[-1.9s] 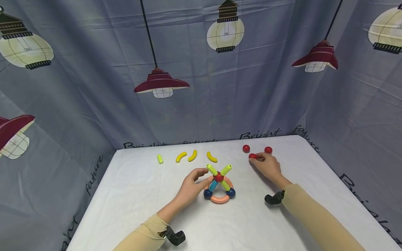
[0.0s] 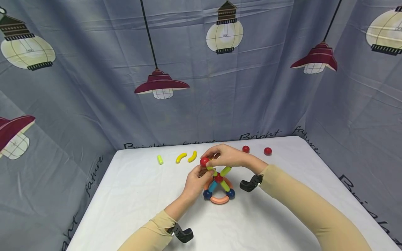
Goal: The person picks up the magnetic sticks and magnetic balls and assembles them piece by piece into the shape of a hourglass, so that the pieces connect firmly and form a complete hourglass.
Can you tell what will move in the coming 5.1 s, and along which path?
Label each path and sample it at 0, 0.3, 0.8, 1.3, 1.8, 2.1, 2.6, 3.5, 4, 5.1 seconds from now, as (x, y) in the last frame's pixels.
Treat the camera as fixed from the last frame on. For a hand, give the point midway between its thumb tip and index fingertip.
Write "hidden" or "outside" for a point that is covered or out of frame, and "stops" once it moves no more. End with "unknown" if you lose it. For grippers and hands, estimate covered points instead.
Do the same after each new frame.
red magnetic ball: (268, 151) (268, 151) (268, 151) (268, 151) (268, 151) (268, 151) (268, 151) (266, 151) (265, 152) (241, 157)
left hand: (216, 169) (217, 170) (227, 174) stops
right hand: (208, 164) (207, 162) (220, 153) (246, 141) (270, 138) (276, 141) (278, 147) (272, 150) (270, 152) (244, 157)

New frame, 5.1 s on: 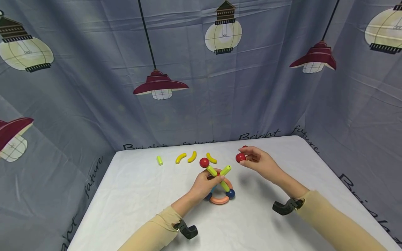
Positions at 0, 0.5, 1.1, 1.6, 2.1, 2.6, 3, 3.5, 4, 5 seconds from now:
red magnetic ball: (241, 158) (235, 162) (233, 164) (230, 161) stops
curved yellow magnetic stick: (211, 158) (211, 158) (211, 158) (211, 158) (211, 158) (211, 158) (211, 158) (210, 158) (217, 161) (229, 173)
right hand: (244, 157) (239, 162) (235, 162) (233, 161) (232, 160) (235, 152) (230, 160) (221, 165) (230, 169) (233, 173)

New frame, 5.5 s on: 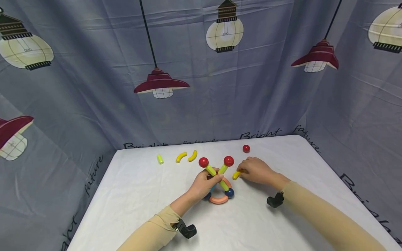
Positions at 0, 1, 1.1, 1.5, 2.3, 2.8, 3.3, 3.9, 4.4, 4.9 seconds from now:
curved yellow magnetic stick: (238, 174) (240, 175) (238, 170) (240, 155) (238, 151) (233, 150) (225, 148) (218, 152) (216, 155) (216, 156)
right hand: (243, 176) (243, 177) (242, 172) (243, 154) (240, 151) (237, 147) (228, 147) (222, 151) (218, 153) (218, 154)

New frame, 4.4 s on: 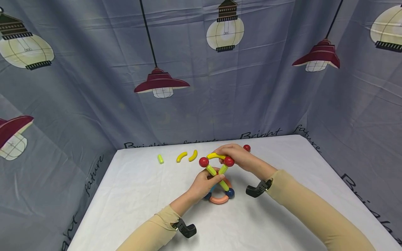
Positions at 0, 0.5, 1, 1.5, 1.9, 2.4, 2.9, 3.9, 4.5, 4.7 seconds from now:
red magnetic ball: (203, 162) (203, 162) (203, 162) (204, 160) (204, 160) (204, 160) (212, 155) (222, 155) stops
red magnetic ball: (229, 161) (229, 161) (229, 161) (230, 160) (230, 160) (229, 159) (231, 168) (228, 175) stops
curved yellow magnetic stick: (216, 155) (216, 156) (216, 156) (216, 156) (217, 155) (217, 155) (224, 158) (231, 163) stops
left hand: (227, 176) (227, 175) (226, 175) (227, 174) (223, 178) (213, 194) (209, 185) (171, 157) (166, 161) (165, 166)
right hand: (219, 153) (219, 154) (219, 154) (220, 154) (220, 153) (221, 154) (229, 158) (235, 166) stops

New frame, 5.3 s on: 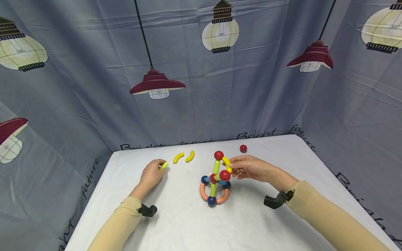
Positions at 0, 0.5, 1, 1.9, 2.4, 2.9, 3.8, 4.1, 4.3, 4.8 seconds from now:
red magnetic ball: (219, 155) (219, 155) (219, 155) (219, 155) (209, 157) (204, 163) (203, 163) (203, 163) (201, 166) (202, 177)
red magnetic ball: (225, 176) (225, 176) (225, 176) (225, 176) (227, 172) (227, 171) (227, 171) (228, 170) (227, 167) (216, 157)
curved yellow magnetic stick: (227, 163) (227, 163) (227, 163) (227, 164) (221, 160) (217, 162) (217, 162) (217, 162) (214, 162) (204, 164)
short lime green magnetic stick: (164, 166) (199, 169) (207, 172) (209, 174) (208, 179) (212, 184) (212, 184) (213, 184) (215, 184) (222, 177)
left hand: (168, 166) (203, 169) (211, 173) (208, 182) (202, 185) (204, 157) (212, 154) (213, 155) (212, 158) (207, 167)
right hand: (232, 167) (232, 167) (231, 167) (231, 166) (226, 161) (223, 158) (225, 206) (226, 206) (229, 203) (230, 183)

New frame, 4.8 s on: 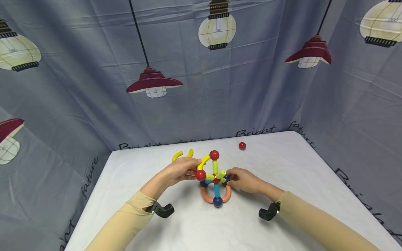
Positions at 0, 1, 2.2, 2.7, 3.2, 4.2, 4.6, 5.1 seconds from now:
red magnetic ball: (214, 155) (203, 154) stops
red magnetic ball: (242, 146) (242, 146) (243, 153) (236, 154) (228, 158) (223, 160) stops
right hand: (229, 181) (247, 145) (245, 154) (239, 155) (231, 159) (225, 160) (226, 160) (231, 178)

